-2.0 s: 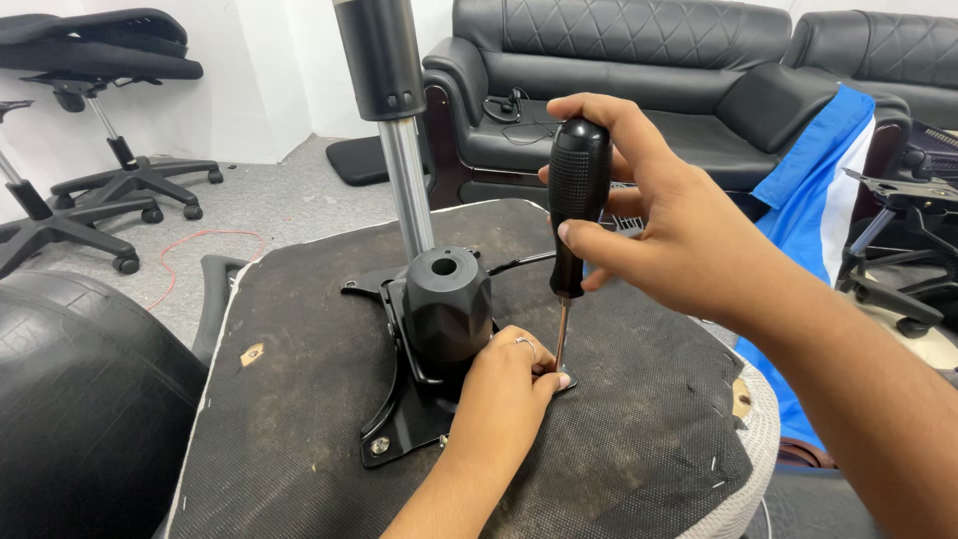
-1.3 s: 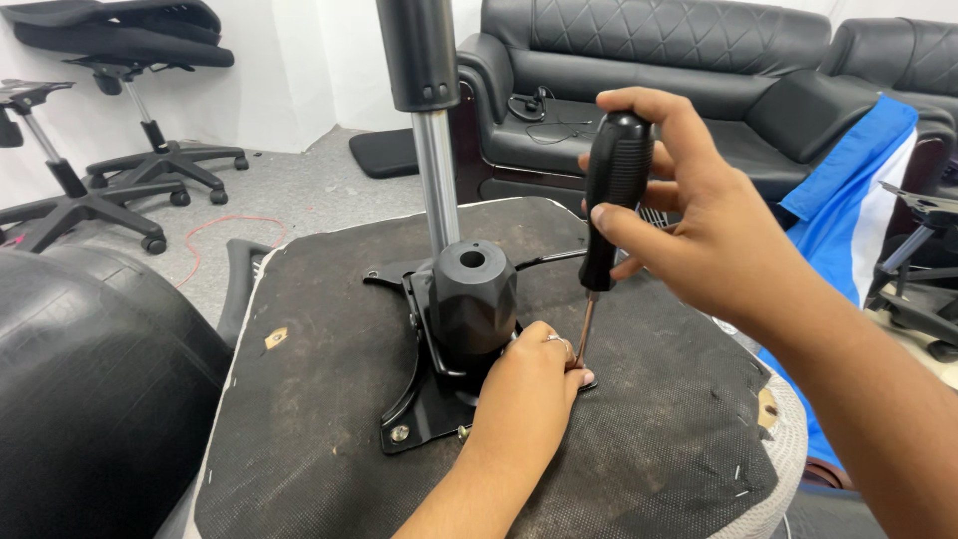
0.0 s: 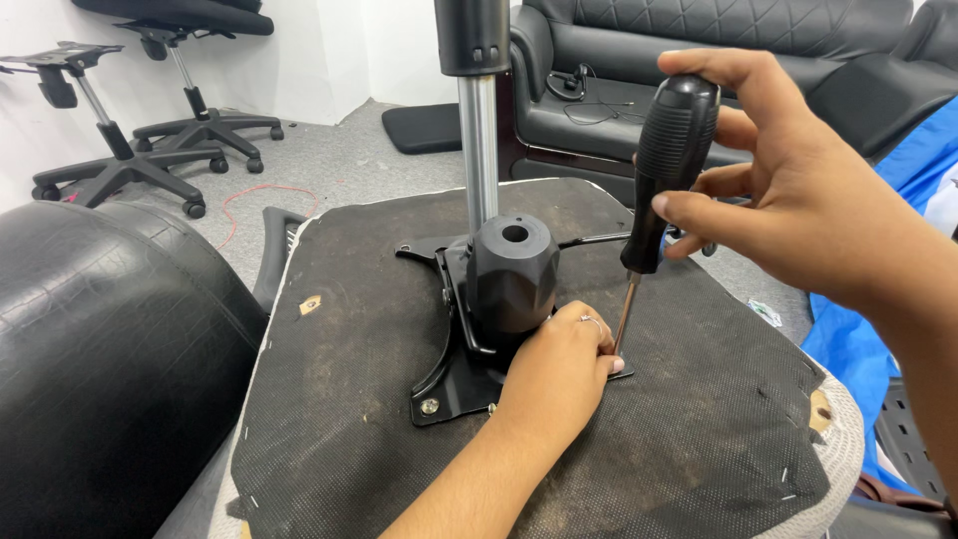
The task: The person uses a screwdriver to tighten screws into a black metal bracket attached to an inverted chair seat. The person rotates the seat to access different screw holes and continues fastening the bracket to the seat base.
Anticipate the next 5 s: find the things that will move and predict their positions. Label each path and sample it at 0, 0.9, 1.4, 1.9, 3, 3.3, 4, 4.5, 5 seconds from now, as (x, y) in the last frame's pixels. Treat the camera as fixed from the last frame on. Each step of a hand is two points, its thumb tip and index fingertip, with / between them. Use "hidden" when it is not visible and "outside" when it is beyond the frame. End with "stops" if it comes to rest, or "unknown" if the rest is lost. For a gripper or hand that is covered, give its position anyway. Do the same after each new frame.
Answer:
black-handled screwdriver: (656, 207) (666, 207) (663, 206) (660, 201) (630, 208) (642, 203) (731, 183) (748, 205) (730, 213)
left hand: (622, 366)/(606, 363) (635, 366)/(612, 361) (641, 345)/(626, 344) (633, 341)/(621, 344) (609, 345)/(621, 331) (602, 355)/(623, 323) (612, 348)/(619, 338) (606, 340)/(616, 336) (610, 347)/(623, 337)
right hand: (664, 211)/(667, 70) (639, 200)/(705, 78) (636, 206)/(703, 73) (641, 203)/(687, 62) (602, 217)/(648, 75) (622, 210)/(679, 70) (733, 179)/(791, 66) (758, 194)/(799, 111) (709, 201)/(812, 100)

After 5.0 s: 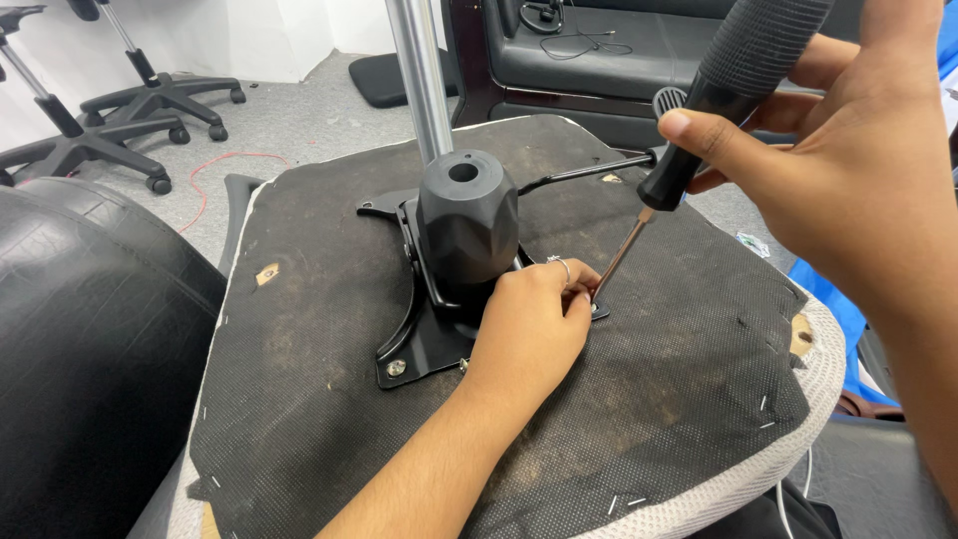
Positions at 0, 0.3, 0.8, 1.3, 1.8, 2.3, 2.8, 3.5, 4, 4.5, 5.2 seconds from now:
black-handled screwdriver: (698, 132) (694, 130) (669, 128) (655, 116) (648, 121) (647, 122) (644, 115) (722, 157) (691, 279) (696, 309) (694, 337)
pair of metal bolts: (464, 364) (464, 364) (464, 364) (464, 364) (464, 364) (464, 364) (464, 364) (464, 364) (495, 357) (524, 350) (471, 375)
left hand: (583, 295)/(598, 283) (585, 290)/(595, 287) (582, 284)/(595, 281) (600, 287)/(595, 281) (600, 289)/(595, 282) (597, 298)/(593, 288) (592, 297)/(590, 285) (596, 321)/(576, 322) (519, 395)/(533, 379) (524, 354)/(531, 332) (375, 317)/(393, 326)
right hand: (675, 121)/outside (664, 118)/(769, 3) (624, 133)/outside (645, 133)/outside (619, 141)/outside (607, 128)/outside (604, 129)/outside (683, 121)/outside (665, 224)/(659, 185) (661, 258)/(650, 229) (632, 290)/(619, 271)

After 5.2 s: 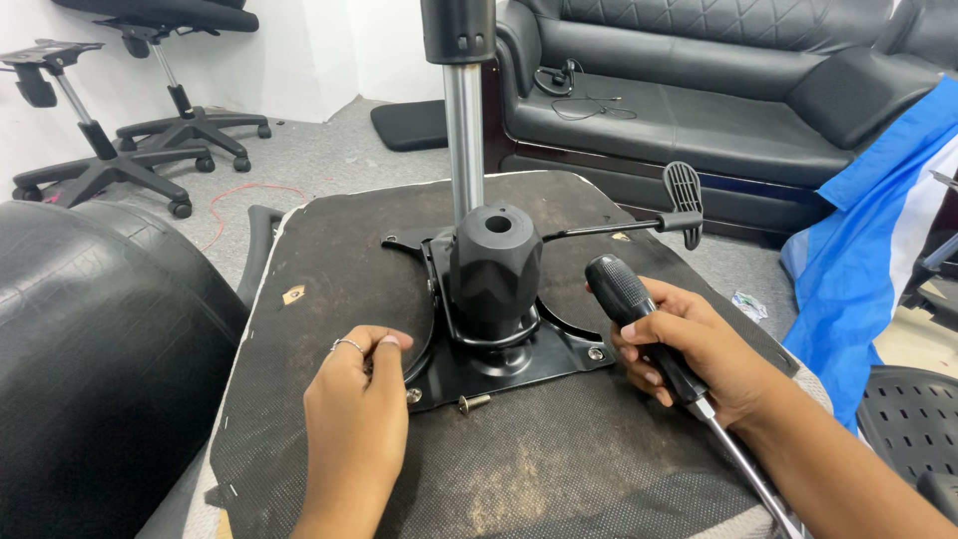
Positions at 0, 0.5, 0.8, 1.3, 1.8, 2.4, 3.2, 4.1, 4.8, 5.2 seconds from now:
black-handled screwdriver: (681, 377) (683, 365) (686, 357) (680, 359) (678, 359) (665, 368) (560, 248) (618, 203) (763, 138) (589, 190)
padded chair seat: (498, 359) (498, 359) (498, 359) (498, 359) (498, 359) (498, 359) (515, 364) (511, 327) (553, 322) (546, 326)
black metal bracket with chair column: (485, 302) (485, 302) (485, 302) (485, 302) (485, 302) (485, 302) (486, 305) (499, 274) (551, 267) (555, 272)
pair of metal bolts: (473, 401) (475, 398) (436, 400) hidden hidden (373, 336) hidden hidden hidden hidden
left hand: (390, 340)/(404, 350) (489, 410)/(466, 396) (457, 367)/(446, 372) (502, 422)/(454, 417) (517, 407)/(459, 429) (359, 303)/(386, 280) (245, 332)/(240, 347) (316, 339)/(338, 353) (456, 413)/(449, 428) (479, 409)/(458, 441)
right hand: (625, 330)/(614, 312) (640, 308)/(623, 289) (653, 299)/(625, 267) (645, 301)/(647, 301) (641, 301)/(646, 301) (608, 317)/(599, 290) (497, 264)/(545, 214) (546, 209)/(569, 157) (681, 149)/(661, 104) (535, 173)/(544, 170)

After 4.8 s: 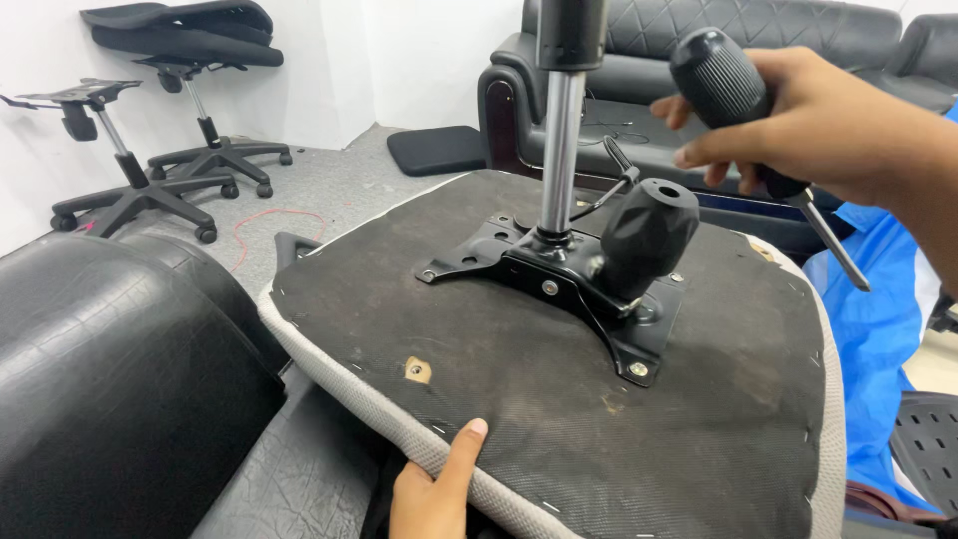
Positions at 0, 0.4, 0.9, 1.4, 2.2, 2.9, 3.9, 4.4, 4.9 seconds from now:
black-handled screwdriver: (763, 150) (600, 202) (585, 205) (588, 210) (621, 239) (613, 249) hidden hidden (401, 3)
padded chair seat: (569, 329) (565, 332) (562, 326) (558, 336) (567, 369) (579, 385) stops
black metal bracket with chair column: (566, 277) (576, 279) (570, 265) (569, 281) (588, 318) (594, 338) hidden hidden (575, 330)
left hand: (478, 420)/(470, 437) (500, 416)/(479, 449) (474, 398)/(462, 449) (329, 298)/(325, 336) (267, 353)/(271, 415) (319, 446)/(238, 487) (458, 364)/(441, 371) (454, 401)/(440, 375) (456, 396)/(444, 373)
right hand: (687, 162)/(666, 121) (549, 189)/(556, 185) (540, 179)/(544, 178) (549, 185)/(540, 187) (574, 230)/(551, 213) (573, 268)/(551, 251) unknown

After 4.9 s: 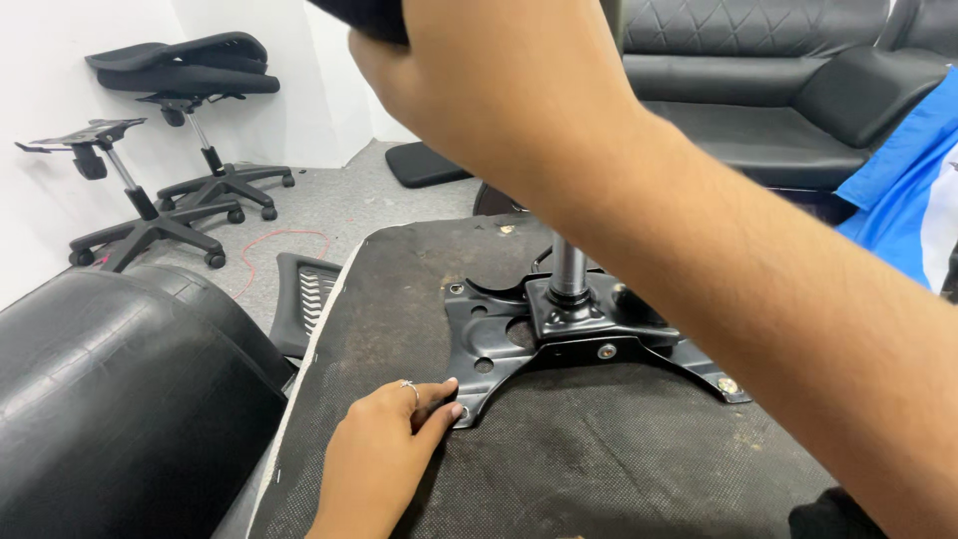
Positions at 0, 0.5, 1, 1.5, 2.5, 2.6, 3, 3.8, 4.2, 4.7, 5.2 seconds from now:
black-handled screwdriver: (374, 18) (585, 169) (562, 243) (548, 255) (654, 35) (647, 51) outside outside (651, 76) (576, 248) (547, 252)
pair of metal bolts: hidden hidden (432, 386) (433, 392) hidden hidden hidden hidden hidden (449, 403) (446, 404)
left hand: (463, 404)/(449, 382) (428, 380)/(450, 375) (446, 386)/(457, 368) (452, 393)/(458, 375) (453, 363)/(463, 358) (454, 360)/(463, 354) (460, 372)/(462, 370) (461, 378)/(467, 378) (460, 385)/(466, 384) (459, 412)/(481, 398) (460, 385)/(471, 361)
right hand: (389, 44)/(404, 1) (515, 122)/(566, 39) (519, 191)/(566, 131) (496, 206)/(530, 153) outside outside outside outside (579, 12)/outside (535, 150)/(556, 137) (530, 163)/(552, 159)

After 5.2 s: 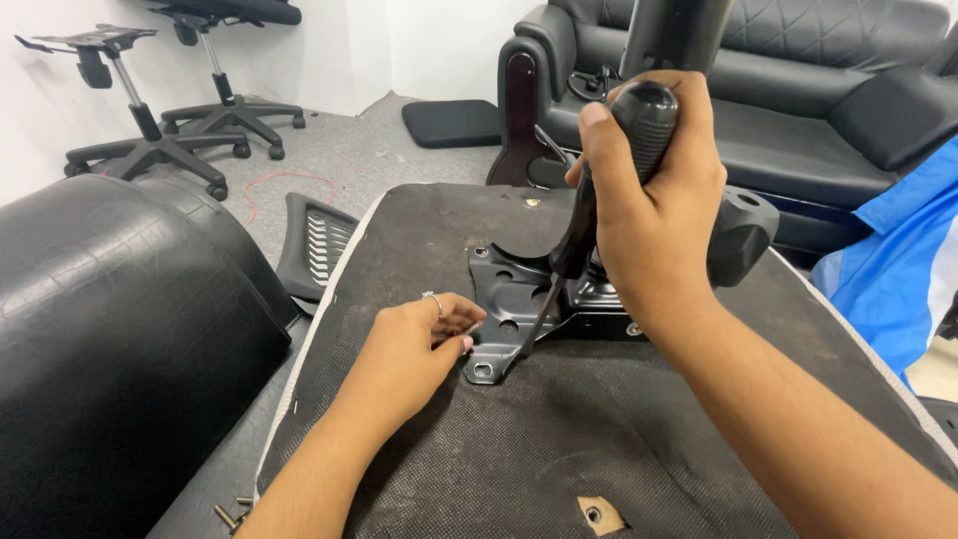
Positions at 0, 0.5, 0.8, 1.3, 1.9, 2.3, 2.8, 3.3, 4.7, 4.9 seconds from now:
black-handled screwdriver: (594, 210) (587, 218) (591, 231) (593, 232) (650, 226) (584, 261) (555, 292) (552, 292) (647, 249) (643, 246)
black metal bracket with chair column: (596, 307) (596, 307) (596, 307) (596, 307) (596, 307) (547, 299) (550, 303) (553, 304) (589, 302) (589, 302)
pair of metal bolts: (452, 356) (449, 355) (447, 355) (455, 351) (433, 335) (442, 359) (445, 359) (444, 360) (471, 351) (475, 356)
left hand: (469, 339)/(482, 317) (462, 342)/(475, 333) (471, 377)/(476, 343) (441, 353)/(452, 338) (452, 356)/(441, 344) (491, 385)/(454, 332) (486, 384)/(454, 326) (456, 348)/(454, 327) (480, 361)/(474, 350) (481, 361)/(473, 350)
right hand: (596, 109)/(617, 111) (614, 117)/(618, 112) (605, 139)/(622, 142) (606, 130)/(627, 145) (634, 126)/(668, 119) (528, 302)/(569, 222) (525, 334)/(544, 270) (526, 331)/(543, 266) (596, 169)/(636, 130) (592, 169)/(634, 134)

